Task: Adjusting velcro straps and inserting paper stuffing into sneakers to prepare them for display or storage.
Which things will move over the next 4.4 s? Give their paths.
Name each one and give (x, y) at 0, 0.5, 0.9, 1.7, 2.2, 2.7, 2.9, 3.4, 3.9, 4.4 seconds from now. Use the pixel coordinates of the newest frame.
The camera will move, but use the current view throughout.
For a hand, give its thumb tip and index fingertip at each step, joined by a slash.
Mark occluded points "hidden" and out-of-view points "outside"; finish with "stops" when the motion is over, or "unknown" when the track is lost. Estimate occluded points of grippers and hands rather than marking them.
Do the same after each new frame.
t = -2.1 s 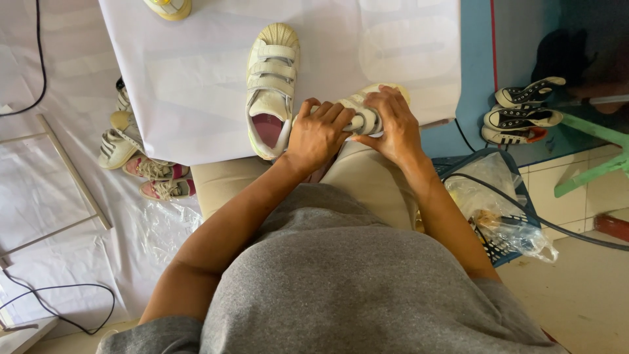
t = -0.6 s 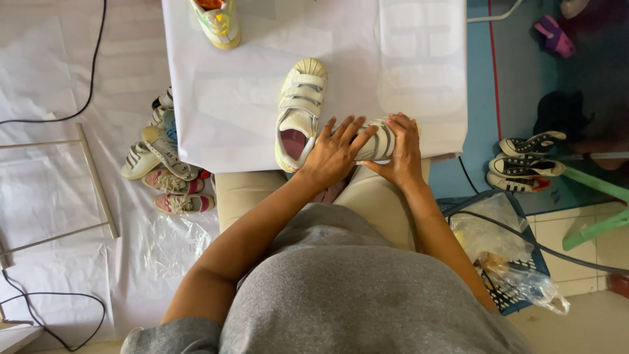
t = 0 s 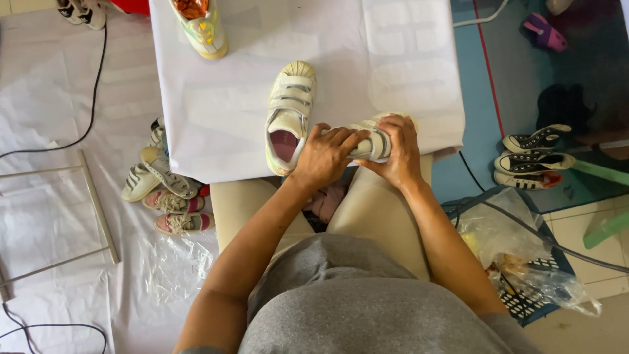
white velcro sneaker: (290, 116) (290, 116) (290, 116) (290, 116) (290, 116) (290, 116) (290, 116) (290, 116) (290, 116) (288, 101)
white velcro sneaker: (370, 141) (367, 139) (367, 139) (353, 126) (352, 126) (352, 123) (353, 123) (353, 117) stops
left hand: (348, 162)/(364, 133) (349, 160)/(365, 134) (353, 153)/(364, 133) (346, 164)/(336, 138) (353, 130)/(371, 112) (358, 129)/(375, 106) (357, 130)/(372, 100) (355, 128)/(362, 96) (352, 145)/(349, 114) (294, 141)/(297, 127)
right hand: (355, 158)/(377, 125) (356, 158)/(377, 128) (357, 154)/(376, 130) (377, 136)/(401, 113) (379, 135)/(386, 121) (380, 139)/(381, 124) (369, 148)/(379, 124) (379, 133)/(380, 117) (380, 129)/(375, 120) (379, 128)/(374, 121)

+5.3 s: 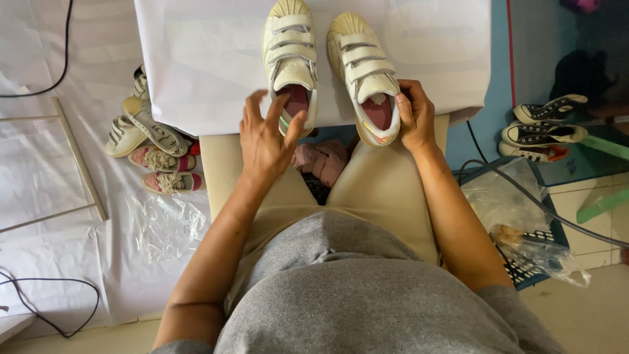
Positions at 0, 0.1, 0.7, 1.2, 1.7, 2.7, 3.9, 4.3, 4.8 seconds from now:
right hand: (399, 95)/(393, 88) (398, 95)/(392, 88) (402, 97)/(395, 88) (401, 97)/(394, 89) (401, 96)/(394, 89) (327, 122)/(333, 101) (350, 135)/(364, 115) (347, 147)/(356, 131) (340, 145)/(349, 128)

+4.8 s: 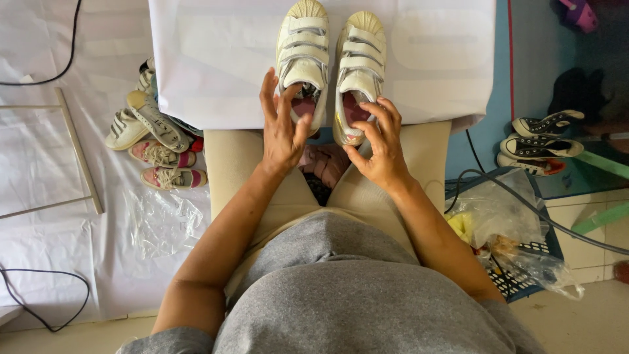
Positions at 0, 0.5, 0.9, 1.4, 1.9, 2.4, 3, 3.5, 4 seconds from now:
white velcro sneaker: (303, 65) (303, 67) (302, 66) (302, 67) (302, 69) (302, 70) (306, 75) (305, 70) outside
white velcro sneaker: (360, 77) (359, 77) (358, 77) (358, 78) (358, 79) (357, 80) (359, 81) (356, 68) outside
left hand: (308, 114)/(301, 86) (319, 126)/(311, 109) (318, 127)/(305, 108) (317, 128)/(306, 109) (316, 129)/(305, 109) (317, 130)/(303, 107) (319, 135)/(302, 110) (316, 134)/(302, 106) (301, 76)/(287, 42)
right hand: (344, 142)/(353, 125) (344, 143)/(353, 126) (343, 143)/(351, 127) (343, 145)/(351, 127) (343, 145)/(352, 127) (343, 146)/(352, 128) (341, 144)/(351, 126) (338, 136)/(348, 117) (327, 62)/(332, 43)

